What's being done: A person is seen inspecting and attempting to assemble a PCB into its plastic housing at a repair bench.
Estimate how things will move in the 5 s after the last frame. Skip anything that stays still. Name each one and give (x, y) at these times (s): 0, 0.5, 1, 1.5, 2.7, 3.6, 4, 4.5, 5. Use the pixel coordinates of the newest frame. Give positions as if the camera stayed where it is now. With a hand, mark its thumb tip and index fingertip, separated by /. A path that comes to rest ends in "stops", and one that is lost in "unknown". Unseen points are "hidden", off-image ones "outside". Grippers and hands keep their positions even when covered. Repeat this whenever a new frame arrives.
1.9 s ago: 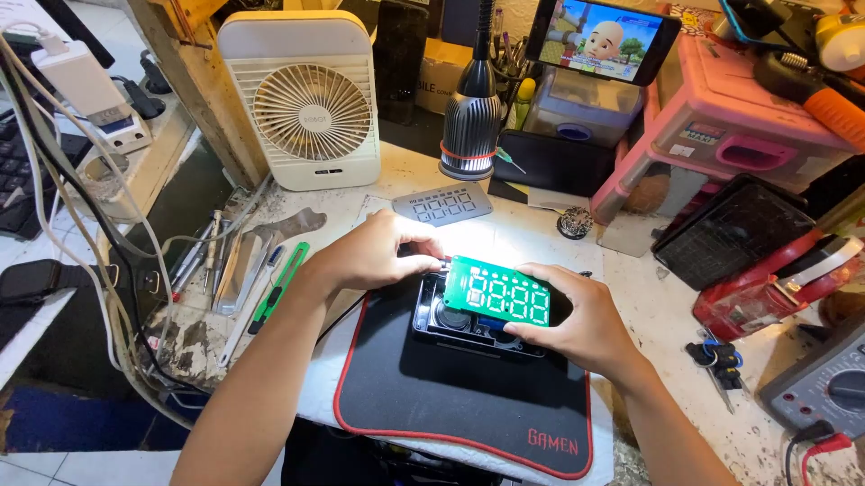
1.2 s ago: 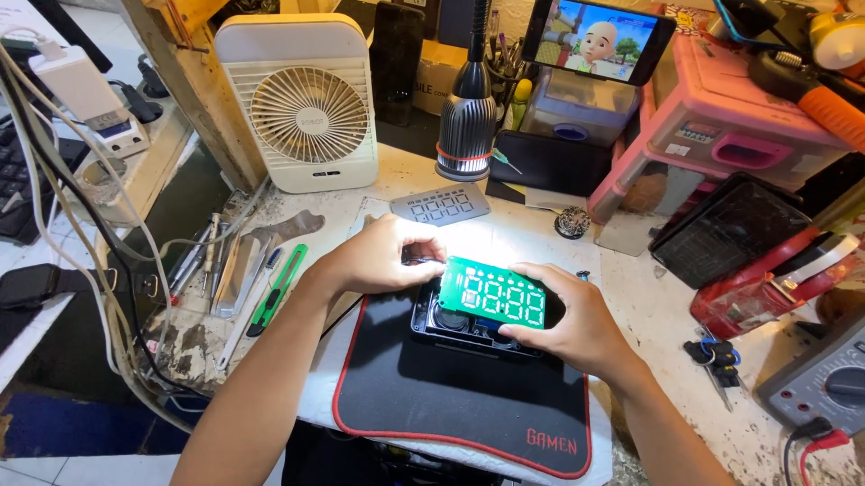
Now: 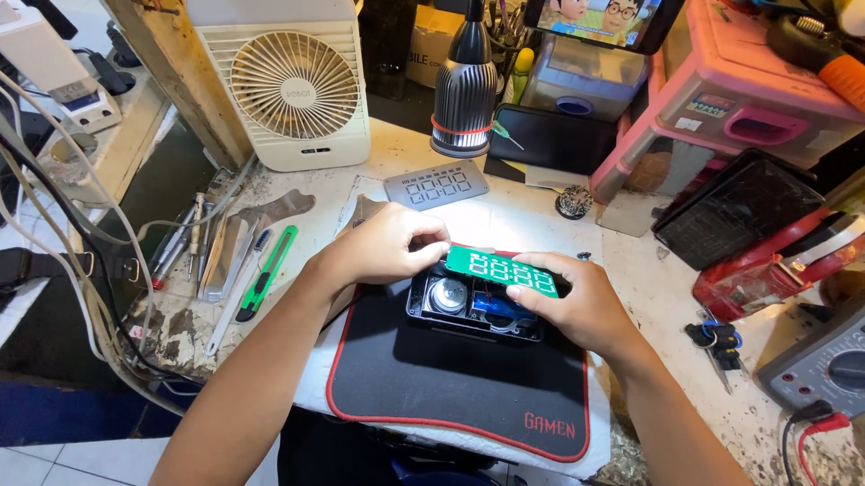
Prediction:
green display circuit board: (500, 270) (501, 272) (502, 269) (507, 268) (514, 255) (513, 253) (513, 255) (515, 254) (504, 259)
black plastic speaker housing: (473, 305) (473, 305) (473, 305) (477, 302) (490, 302) (490, 301) (491, 302) (490, 301) (484, 304)
left hand: (443, 247)/(451, 251) (444, 248)/(452, 251) (442, 261)/(448, 239) (425, 338)/(462, 215) (450, 285)/(468, 218) (447, 284)/(467, 221) (451, 286)/(467, 220) (452, 285)/(469, 219) (431, 304)/(458, 215)
right hand: (512, 297)/(511, 261) (514, 298)/(512, 262) (515, 294)/(513, 262) (525, 289)/(518, 257) (566, 242)/(545, 279) (570, 245)/(549, 279) (559, 236)/(532, 277) (568, 243)/(544, 276) (557, 248)/(524, 257)

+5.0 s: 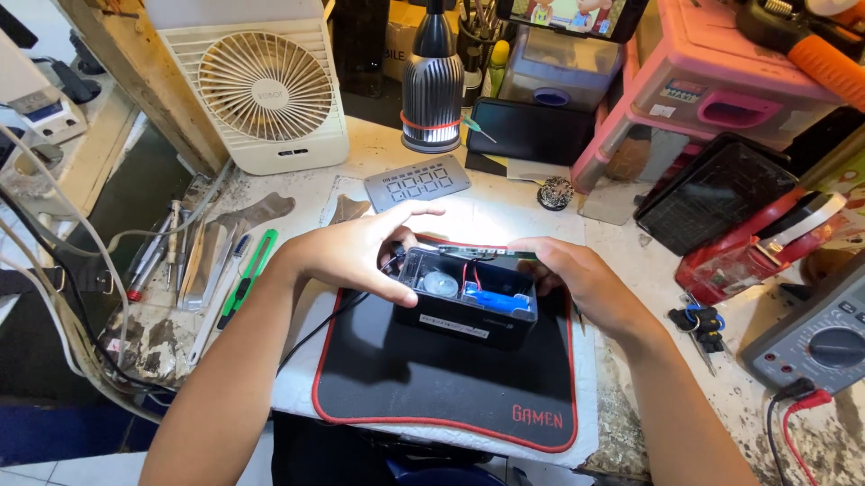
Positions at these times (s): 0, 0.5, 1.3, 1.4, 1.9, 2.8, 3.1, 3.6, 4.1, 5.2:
green display circuit board: (484, 252) (487, 270) (477, 279) stops
black plastic speaker housing: (466, 298) (460, 310) (452, 315) stops
black charging cable: (324, 323) (323, 316) (324, 306) (322, 307) (314, 313) (318, 310) (317, 315) (311, 316) (311, 313) (313, 308)
left hand: (411, 301)/(436, 211) (415, 296)/(440, 213) (419, 253)/(422, 248) (420, 251)/(423, 248) (423, 258)/(427, 253) (418, 259)/(426, 257) (419, 257)/(425, 255) (415, 263)/(421, 257) stops
right hand: (535, 239)/(504, 249) (524, 289)/(503, 248) (502, 335)/(493, 247) (494, 326)/(487, 246) (475, 311)/(482, 251) stops

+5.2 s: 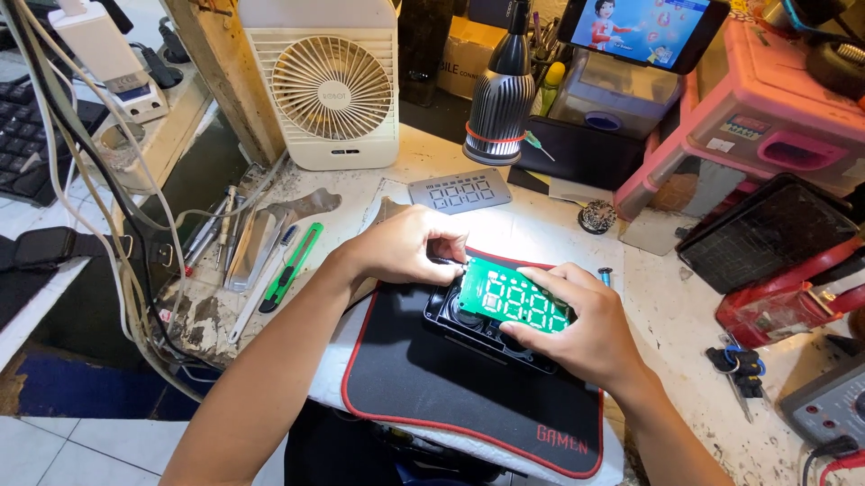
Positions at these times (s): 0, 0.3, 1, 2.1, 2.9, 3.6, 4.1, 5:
green display circuit board: (514, 297) (513, 297) (522, 293) (511, 268) (494, 269) (520, 250) stops
black plastic speaker housing: (488, 331) (488, 331) (488, 331) (488, 331) (497, 321) (517, 312) (511, 313) (510, 311)
black charging cable: (354, 304) (353, 304) hidden hidden hidden (437, 233) stops
left hand: (455, 273)/(459, 265) (455, 275)/(459, 266) (444, 237)/(433, 240) (475, 239)/(461, 262) (472, 233)/(481, 250) (508, 236)/(535, 234) (500, 223)/(513, 216) (512, 239)/(533, 229)
right hand: (513, 329)/(521, 271) (512, 329)/(522, 271) (518, 318)/(525, 264) (553, 281)/(561, 236) (545, 343)/(533, 282) (545, 304)/(543, 275) (536, 289)/(530, 272) (529, 261)/(533, 252)

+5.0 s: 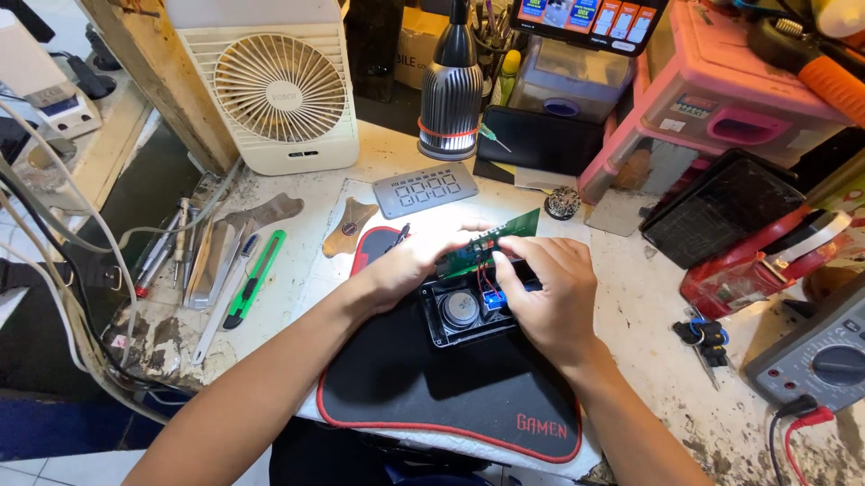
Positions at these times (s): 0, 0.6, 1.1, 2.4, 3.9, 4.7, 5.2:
left hand: (477, 233)/(498, 221) (477, 253)/(505, 215) (476, 251)/(494, 217) (470, 249)/(495, 224) (475, 244)/(499, 223) (468, 253)/(499, 216) (480, 250)/(498, 222)
right hand: (496, 253)/(498, 244) (499, 259)/(504, 255) (497, 261)/(500, 257) (569, 23)/outside (583, 38)/outside (487, 261)/(492, 255) (485, 267)/(491, 264)

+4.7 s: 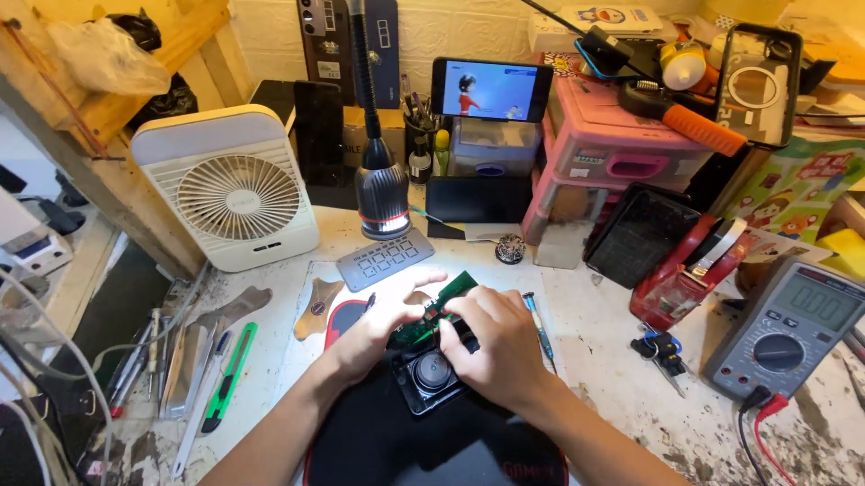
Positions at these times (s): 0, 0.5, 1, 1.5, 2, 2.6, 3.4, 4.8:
left hand: (424, 314)/(448, 276) (435, 309)/(449, 280) (434, 305)/(445, 281) (430, 298)/(443, 278) (434, 301)/(446, 278) (431, 300)/(444, 273) (432, 302)/(444, 274) (422, 308)/(443, 298)

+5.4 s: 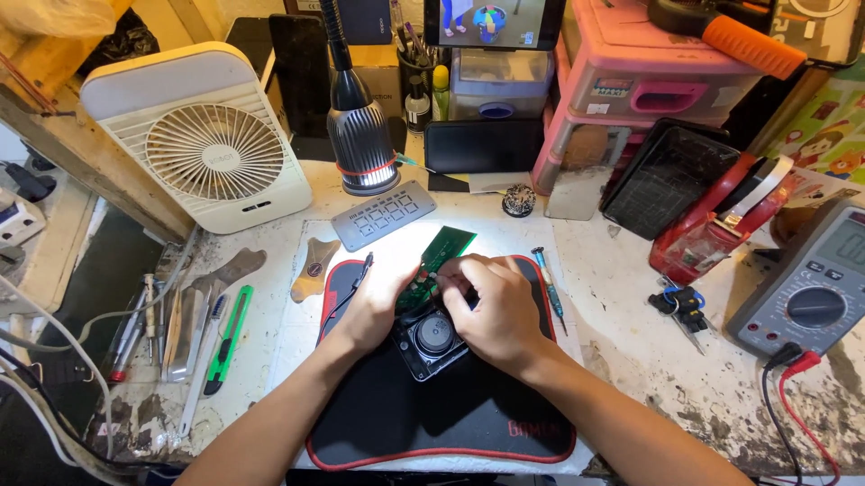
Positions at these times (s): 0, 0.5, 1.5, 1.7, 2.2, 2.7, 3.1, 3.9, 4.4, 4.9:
left hand: (423, 264)/(442, 239) (414, 250)/(434, 234) (438, 273)/(438, 265) (435, 271)/(437, 270) (431, 270)/(427, 241) (430, 269)/(436, 270) (425, 272)/(432, 276) (432, 274)/(442, 272) (422, 276)/(423, 270) (420, 265)/(428, 265)

